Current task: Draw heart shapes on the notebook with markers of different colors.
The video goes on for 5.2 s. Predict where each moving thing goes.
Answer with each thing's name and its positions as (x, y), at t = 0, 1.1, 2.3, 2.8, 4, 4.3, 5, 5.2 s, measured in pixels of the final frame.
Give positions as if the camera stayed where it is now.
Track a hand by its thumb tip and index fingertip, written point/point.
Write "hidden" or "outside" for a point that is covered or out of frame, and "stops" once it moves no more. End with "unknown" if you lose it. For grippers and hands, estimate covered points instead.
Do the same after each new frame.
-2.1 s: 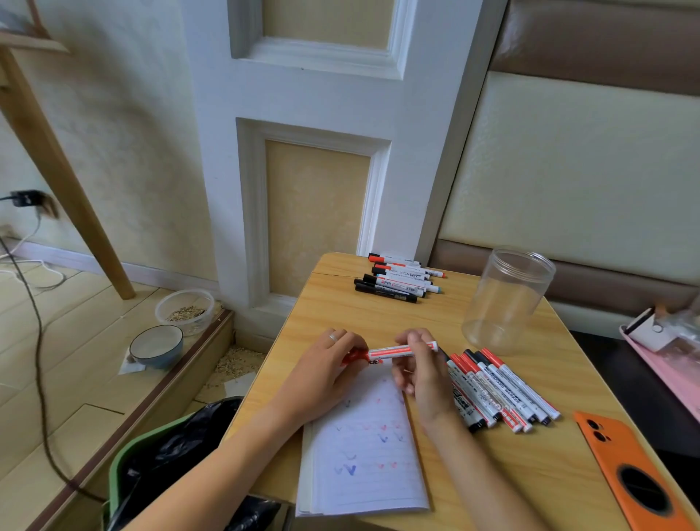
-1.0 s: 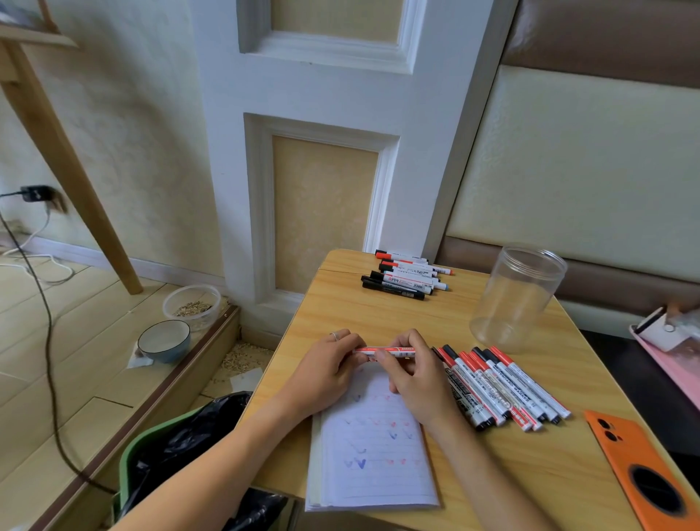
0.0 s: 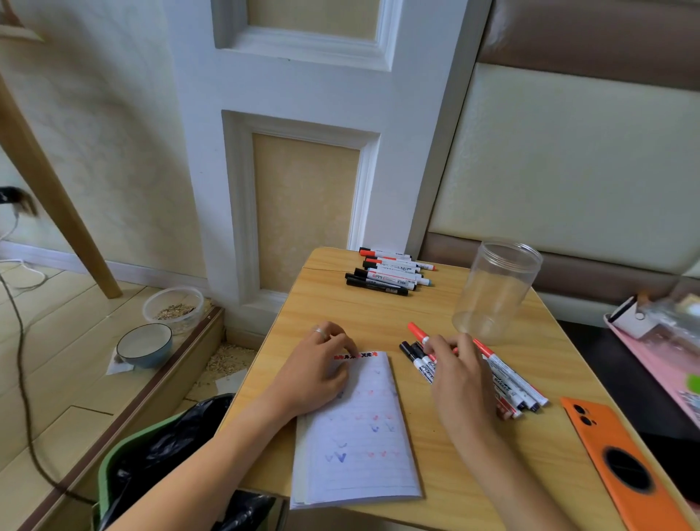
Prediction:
white marker with red cap: (431, 349) hidden hidden hidden (442, 376) stops
thick black marker: (377, 287) (377, 287) (370, 284) (367, 304) (347, 364) (348, 374) stops
thick black marker cap: (354, 282) (354, 282) (353, 281) (348, 301) (344, 361) (326, 336) (338, 339) (331, 340)
left hand: (344, 364)/(357, 353) (345, 362)/(357, 358) (346, 367)/(350, 343) (344, 372)/(339, 322) (345, 346)/(336, 363) (322, 326)/(326, 338) (335, 336)/(331, 319) (331, 369)/(317, 330)
right hand: (444, 366)/(431, 354) (394, 365)/(409, 358) (376, 295)/(375, 274) (370, 308)/(369, 303) (341, 365)/(351, 364) (334, 365)/(353, 375) (335, 370)/(355, 385) (339, 364)/(357, 377)

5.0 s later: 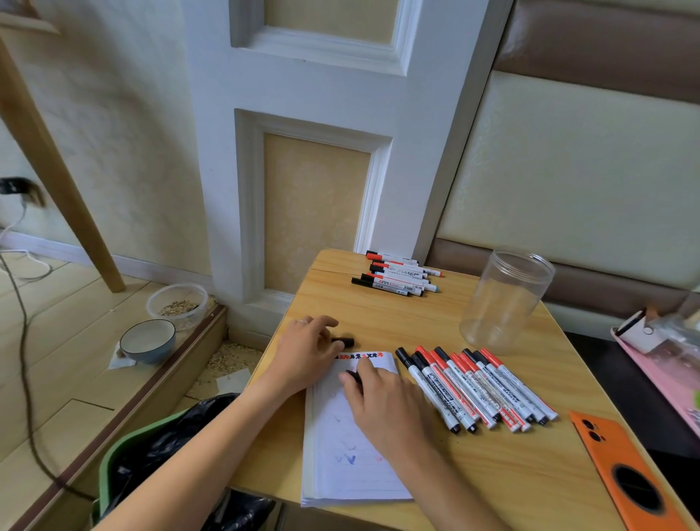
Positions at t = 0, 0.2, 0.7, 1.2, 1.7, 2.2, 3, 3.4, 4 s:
thick black marker: (358, 379) (360, 376) (358, 363) (365, 333) (360, 344) (368, 330) (355, 347) stops
left hand: (343, 340)/(339, 322) (339, 373)/(325, 333) (338, 384)/(326, 345) (334, 384)/(325, 345) (328, 388)/(324, 342) (326, 385)/(324, 342) (323, 386)/(321, 335) (323, 387)/(327, 339) (323, 387)/(327, 340)
right hand: (343, 375)/(362, 390) (348, 368)/(365, 383) (351, 340)/(354, 337) (339, 336)/(338, 336) (340, 347)/(345, 355) (345, 335)/(347, 337) (334, 349)/(338, 357) stops

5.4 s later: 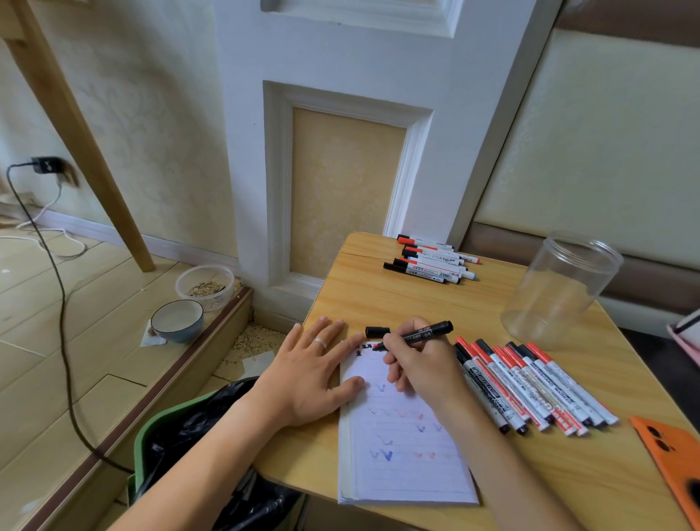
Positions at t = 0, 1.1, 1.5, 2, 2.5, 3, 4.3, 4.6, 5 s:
thick black marker: (417, 335) (438, 348) (430, 347) (420, 340) (404, 339) (398, 340) (391, 351) (444, 347) (507, 372)
thick black marker cap: (377, 332) (379, 332) (384, 341) (377, 345) (368, 342) (372, 341) (367, 343) (419, 329) (483, 345)
left hand: (361, 377)/(363, 329) (378, 333)/(383, 327) (385, 344)/(392, 336) (389, 348)/(385, 343) (388, 343)/(392, 334) (383, 342)/(390, 338) (378, 351)/(367, 309) (377, 356)/(370, 326) (377, 356)/(370, 339)
right hand: (387, 335)/(391, 343) (408, 340)/(411, 343) (403, 341)/(405, 343) (431, 325)/(409, 333) (409, 335)/(415, 327) (397, 343)/(403, 335) (392, 355)/(392, 349) (453, 356)/(458, 356) (514, 388)/(525, 388)

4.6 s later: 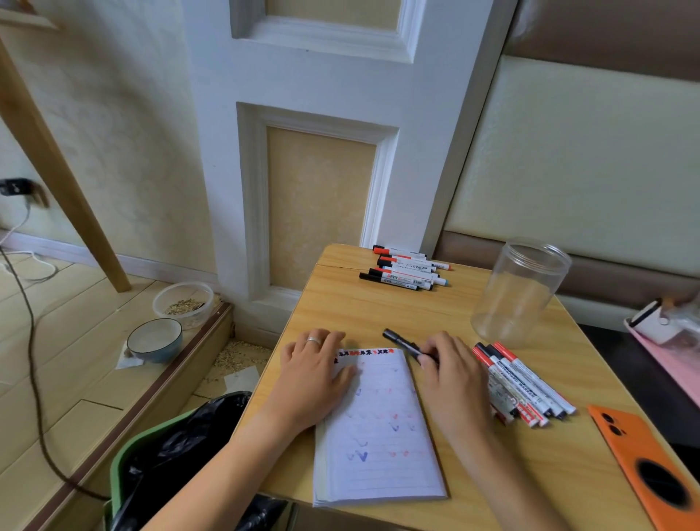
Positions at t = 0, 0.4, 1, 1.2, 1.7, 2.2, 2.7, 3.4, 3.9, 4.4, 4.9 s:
thick black marker: (416, 350) (475, 371) (480, 375) stops
thick black marker cap: (392, 335) (452, 346) stops
slim black marker: (388, 282) (388, 282) (388, 282) (388, 282) (388, 282) (388, 282) (385, 280) (385, 290) (370, 359) (359, 360) (370, 359)
slim black marker cap: (369, 277) (369, 277) (369, 277) (369, 277) (369, 277) (369, 277) (368, 276) (367, 287) (352, 353) (346, 355) (334, 336)
lined paper notebook: (376, 424) (376, 424) (376, 424) (370, 425) (385, 409) stops
left hand: (352, 363)/(346, 334) (352, 363)/(347, 347) (352, 363)/(347, 342) (347, 357)/(336, 332) (359, 365)/(349, 326) (357, 363)/(339, 325) (355, 363)/(338, 324) (356, 365)/(339, 326) (355, 364)/(345, 322) (341, 346)/(345, 354) (326, 332)/(331, 336)
right hand: (424, 359)/(428, 358) (482, 386)/(490, 384) (365, 387)/(367, 352) (346, 400)/(355, 345) (364, 386)/(370, 338) (367, 330)/(366, 331) (393, 285)/(388, 274) (387, 288)/(384, 284) (362, 362)/(367, 359) (358, 360)/(359, 361) (361, 358)/(369, 360)

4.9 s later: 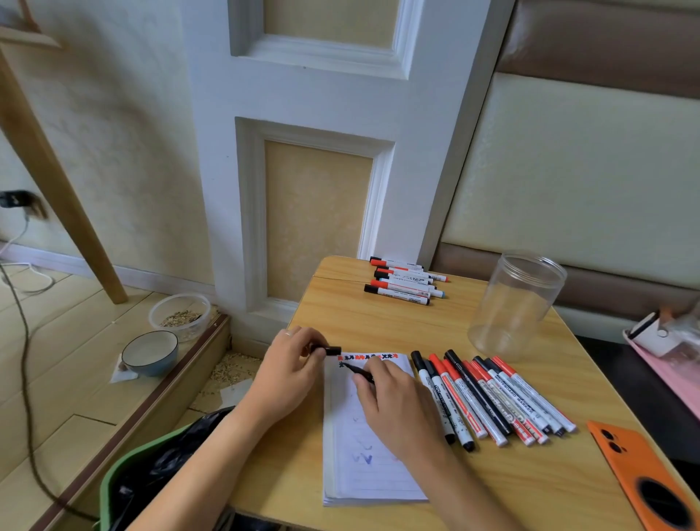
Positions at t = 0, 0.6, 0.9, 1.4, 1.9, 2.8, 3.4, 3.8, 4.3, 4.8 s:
slim black marker: (365, 374) (364, 377) (365, 376) (375, 340) (386, 345) (380, 348) stops
slim black marker cap: (329, 350) (350, 339) stops
left hand: (321, 347)/(326, 350) (340, 333)/(344, 324) (347, 370)/(332, 328) (349, 392)/(327, 344) (352, 387)/(327, 339) (350, 388)/(342, 350) stops
right hand: (356, 373)/(365, 375) (355, 374)/(366, 377) (356, 373)/(365, 375) (384, 349)/(372, 351) (361, 337)/(361, 339) (354, 350)/(364, 357) stops

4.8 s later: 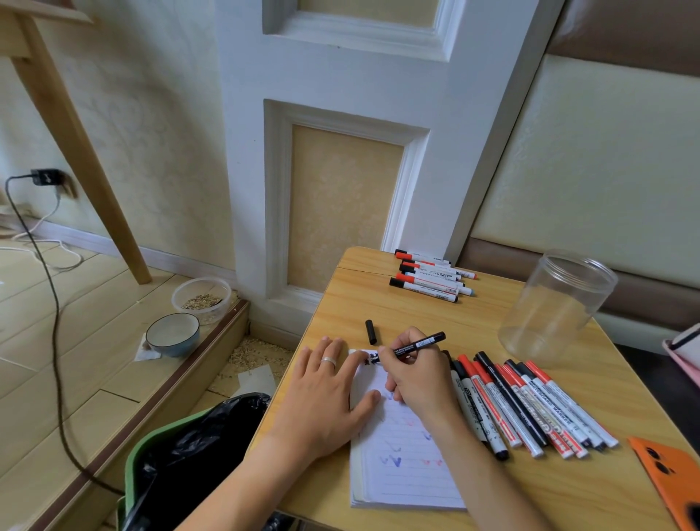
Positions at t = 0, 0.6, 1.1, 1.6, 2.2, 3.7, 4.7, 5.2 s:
slim black marker: (411, 347) (420, 345) (429, 344) (426, 345) (427, 345) (431, 346) (428, 345) (419, 347)
slim black marker cap: (371, 332) (371, 332) (364, 331) (362, 354) (360, 354) (363, 353) (356, 348) (359, 353)
left hand: (376, 387)/(368, 349) (355, 342)/(367, 319) (359, 332)/(363, 324) (356, 359)/(360, 349) (355, 358)/(362, 348) (360, 358)/(372, 343) (360, 352)/(351, 344) (368, 356)/(360, 349)
right hand: (382, 347)/(391, 356) (393, 344)/(399, 353) (399, 336)/(403, 346) (392, 341)/(399, 352) (390, 341)/(399, 352) (393, 340)/(401, 349) (393, 341)/(400, 349) (382, 346)/(389, 350)

